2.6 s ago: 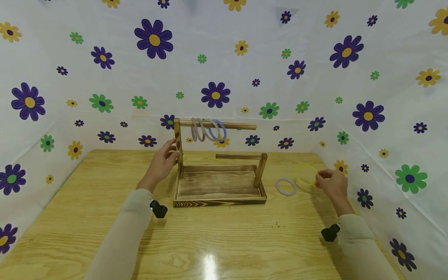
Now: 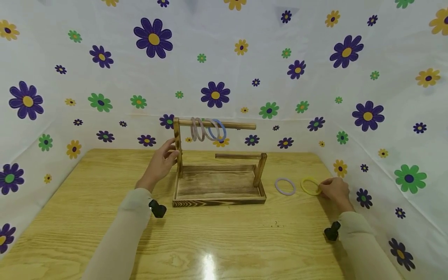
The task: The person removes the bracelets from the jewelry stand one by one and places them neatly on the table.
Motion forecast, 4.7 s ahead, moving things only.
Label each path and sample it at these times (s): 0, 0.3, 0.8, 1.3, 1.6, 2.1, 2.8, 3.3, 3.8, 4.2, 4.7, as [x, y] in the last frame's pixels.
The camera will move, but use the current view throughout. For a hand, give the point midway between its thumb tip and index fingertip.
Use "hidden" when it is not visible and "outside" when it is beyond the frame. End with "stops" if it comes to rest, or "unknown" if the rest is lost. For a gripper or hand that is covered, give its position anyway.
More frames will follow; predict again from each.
right hand: [320, 186] [320, 185] [319, 186] [318, 185] [319, 186] [318, 187] [308, 167] [288, 157] [277, 152] [268, 149] [262, 145]

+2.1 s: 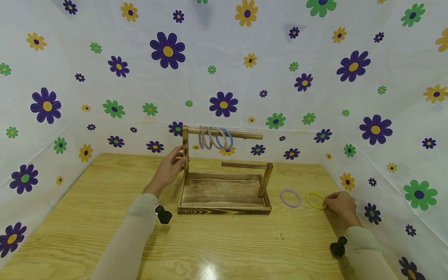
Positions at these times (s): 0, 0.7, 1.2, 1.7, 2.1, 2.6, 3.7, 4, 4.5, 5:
right hand: [325, 199] [314, 179] [295, 168] [283, 163] [275, 159] [268, 155] [246, 145] [243, 144] [240, 142] [235, 144]

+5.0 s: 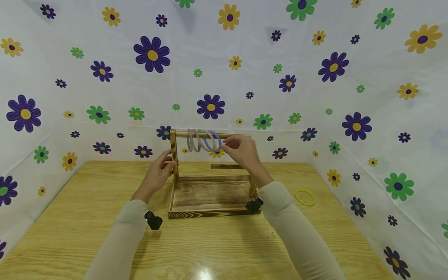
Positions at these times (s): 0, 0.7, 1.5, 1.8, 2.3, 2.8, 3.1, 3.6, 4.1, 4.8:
blue bracelet: [214, 141] [214, 140] [216, 141] [219, 141] [221, 141] [225, 140] [229, 141] [234, 141] [238, 141] [246, 142]
right hand: [224, 145] [220, 145] [223, 144] [224, 144] [227, 144] [232, 144] [235, 144] [239, 144] [244, 144] [252, 144]

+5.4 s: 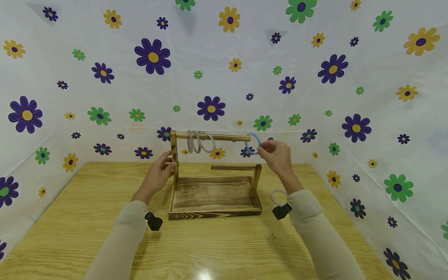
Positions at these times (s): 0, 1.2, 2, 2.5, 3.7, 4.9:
blue bracelet: [253, 144] [271, 153] [274, 170] [275, 175] [274, 180] [275, 181]
right hand: [259, 146] [278, 155] [280, 167] [281, 172] [280, 179] [281, 176]

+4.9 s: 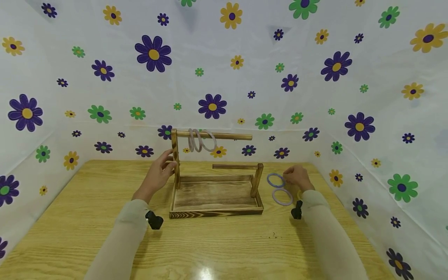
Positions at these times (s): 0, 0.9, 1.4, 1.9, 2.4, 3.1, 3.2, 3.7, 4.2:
right hand: [283, 175] [269, 154] [258, 152] [245, 149] [234, 148] [220, 147] [219, 147] [216, 146] [213, 146]

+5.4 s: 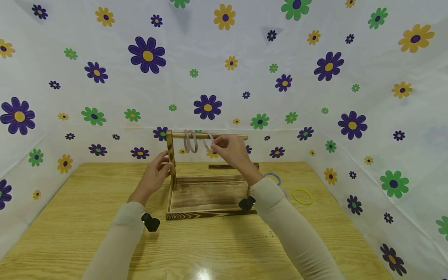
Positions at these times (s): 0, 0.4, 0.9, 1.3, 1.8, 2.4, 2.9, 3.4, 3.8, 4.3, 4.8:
translucent white bracelet: [208, 142] [210, 141] [215, 141] [219, 141] [223, 141] [227, 141] [230, 141] [234, 141] [237, 141] [241, 141] [245, 141]
right hand: [214, 145] [216, 145] [219, 145] [224, 145] [227, 144] [231, 144] [233, 144] [237, 145] [241, 145] [245, 145] [249, 145]

